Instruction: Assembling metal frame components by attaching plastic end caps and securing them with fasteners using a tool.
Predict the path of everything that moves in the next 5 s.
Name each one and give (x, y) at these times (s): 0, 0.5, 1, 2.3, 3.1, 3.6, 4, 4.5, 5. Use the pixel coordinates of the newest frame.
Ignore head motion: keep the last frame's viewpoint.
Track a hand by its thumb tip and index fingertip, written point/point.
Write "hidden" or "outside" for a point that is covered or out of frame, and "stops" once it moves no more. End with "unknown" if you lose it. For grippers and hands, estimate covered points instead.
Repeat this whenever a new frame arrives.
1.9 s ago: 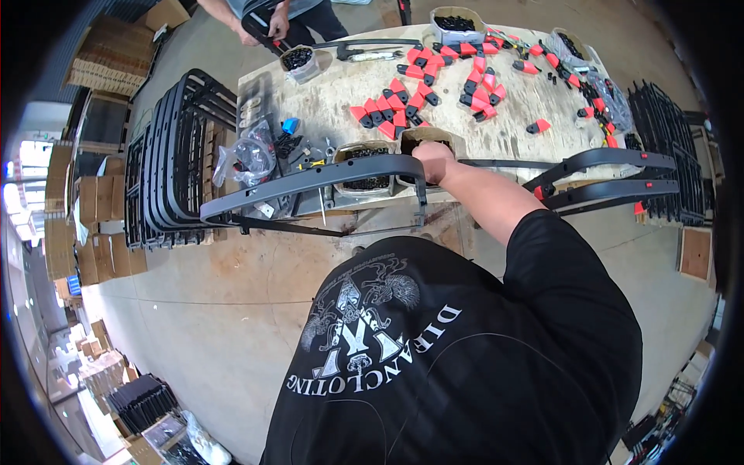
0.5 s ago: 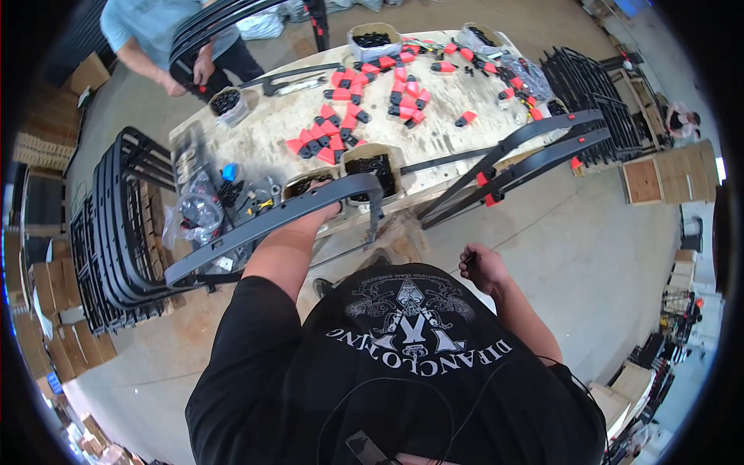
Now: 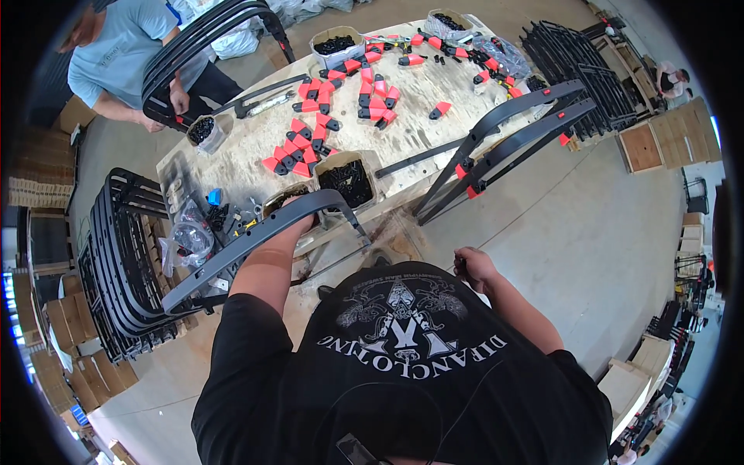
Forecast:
red and black plastic end cap: (274, 166) (274, 166) (274, 166) hidden (258, 197) (248, 267) (250, 262) (255, 258) (250, 263)
red and black plastic end cap: (285, 158) (285, 158) (285, 158) hidden (255, 205) (249, 281) (257, 279) (262, 275) (267, 297)
handful of small black fasteners: (460, 266) (456, 254) (430, 275) (458, 304) (451, 261) (428, 242) (427, 245) (408, 282) (378, 286)
left hand: (315, 205)/(321, 202) (312, 209)/(320, 206) (301, 206)/(302, 202) (284, 149)/(275, 156) (245, 190)/(253, 190) (241, 257)/(245, 254) (243, 261)/(250, 258) (250, 260)/(260, 256) (263, 281)/(273, 282)
right hand: (457, 252)/(458, 257) (450, 241)/(452, 245) (428, 258)/(427, 262) (458, 291)/(453, 296) (447, 250)/(445, 256) (422, 230)/(421, 238) (423, 234)/(423, 241) (404, 271)/(403, 278) (376, 277)/(371, 275)

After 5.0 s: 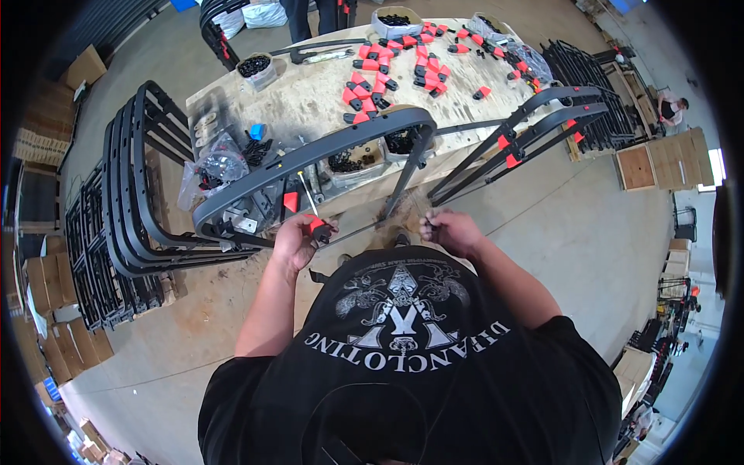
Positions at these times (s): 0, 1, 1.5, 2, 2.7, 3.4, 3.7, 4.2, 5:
red and black plastic end cap: (317, 229) (432, 184) (426, 182) (421, 191) (424, 190) (421, 183) (422, 183) (420, 180) (418, 173)
handful of small black fasteners: (435, 229) (445, 191) (448, 193) (445, 186) hidden hidden hidden (440, 179) hidden
left hand: (311, 215)/(321, 218) (439, 189)/(427, 182) (435, 187)/(426, 191) (422, 184)/(417, 183) (424, 186)/(420, 179) (420, 181)/(417, 177) (418, 179)/(415, 177) (427, 184)/(419, 176) (405, 167)/(404, 174)
right hand: (434, 219)/(429, 217) (441, 183)/(434, 183) (440, 178)/(434, 190) (434, 171)/(435, 183) (424, 158)/(422, 169) (422, 157)/(418, 168) (416, 162)/(421, 176) (442, 144)/(425, 173) (418, 172)/(419, 170)

